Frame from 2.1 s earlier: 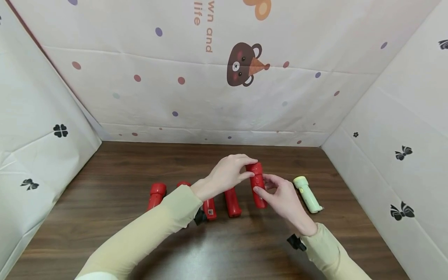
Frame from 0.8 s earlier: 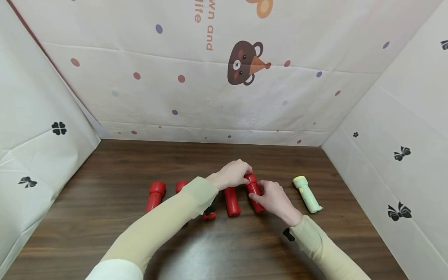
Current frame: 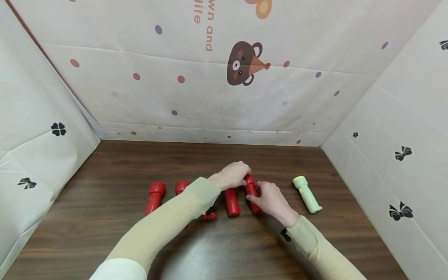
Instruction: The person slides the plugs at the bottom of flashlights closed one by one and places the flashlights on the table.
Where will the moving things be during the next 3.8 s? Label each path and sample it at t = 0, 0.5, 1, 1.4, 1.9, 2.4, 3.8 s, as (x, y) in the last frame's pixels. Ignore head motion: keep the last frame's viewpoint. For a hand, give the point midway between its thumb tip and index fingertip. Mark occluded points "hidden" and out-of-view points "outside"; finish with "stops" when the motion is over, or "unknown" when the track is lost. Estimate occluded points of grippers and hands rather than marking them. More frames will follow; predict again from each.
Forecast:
left hand: (248, 183) (247, 184) (246, 184) (247, 184) (249, 183) (252, 178) (264, 187)
right hand: (253, 195) (252, 196) (251, 196) (251, 197) (253, 195) (266, 189) (307, 192)

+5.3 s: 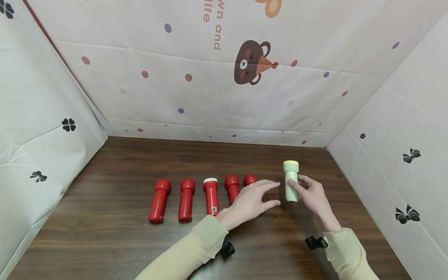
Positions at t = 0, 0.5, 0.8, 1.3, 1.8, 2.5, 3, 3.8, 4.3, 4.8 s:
pale green flashlight: (291, 181) (286, 178) (285, 177) (282, 176) (275, 176) (267, 175) (263, 174) stops
left hand: (283, 195) (284, 194) (282, 194) (279, 195) (273, 195) (263, 195) stops
right hand: (294, 178) (289, 176) (287, 175) (285, 175) (278, 177) (270, 176) (267, 176) stops

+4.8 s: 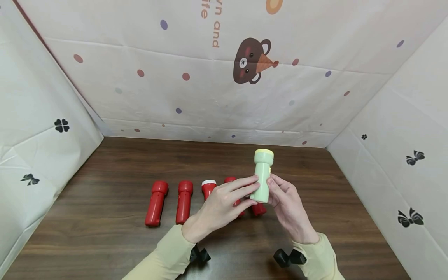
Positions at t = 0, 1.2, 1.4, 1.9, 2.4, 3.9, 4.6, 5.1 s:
pale green flashlight: (262, 177) (260, 176) (260, 176) (259, 177) (261, 176) (245, 189) (260, 186) (270, 186)
left hand: (260, 198) (259, 197) (259, 197) (259, 197) (260, 198) (245, 176) (257, 173) (270, 172)
right hand: (265, 178) (264, 179) (264, 178) (262, 179) (264, 179) (247, 191) (261, 189) (271, 189)

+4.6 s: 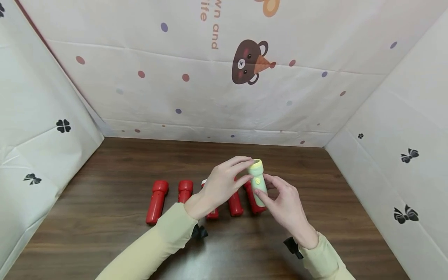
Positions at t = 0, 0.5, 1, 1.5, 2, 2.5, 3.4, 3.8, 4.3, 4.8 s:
pale green flashlight: (258, 184) (268, 184) (274, 186) (274, 187) (272, 189) (271, 191) stops
left hand: (256, 171) (268, 170) (273, 173) (273, 176) (270, 178) (269, 181) (268, 181) (268, 181) (267, 181) (264, 171)
right hand: (260, 187) (270, 187) (276, 188) (277, 190) (276, 192) (275, 196) (275, 197) (273, 198) (273, 197) (278, 182)

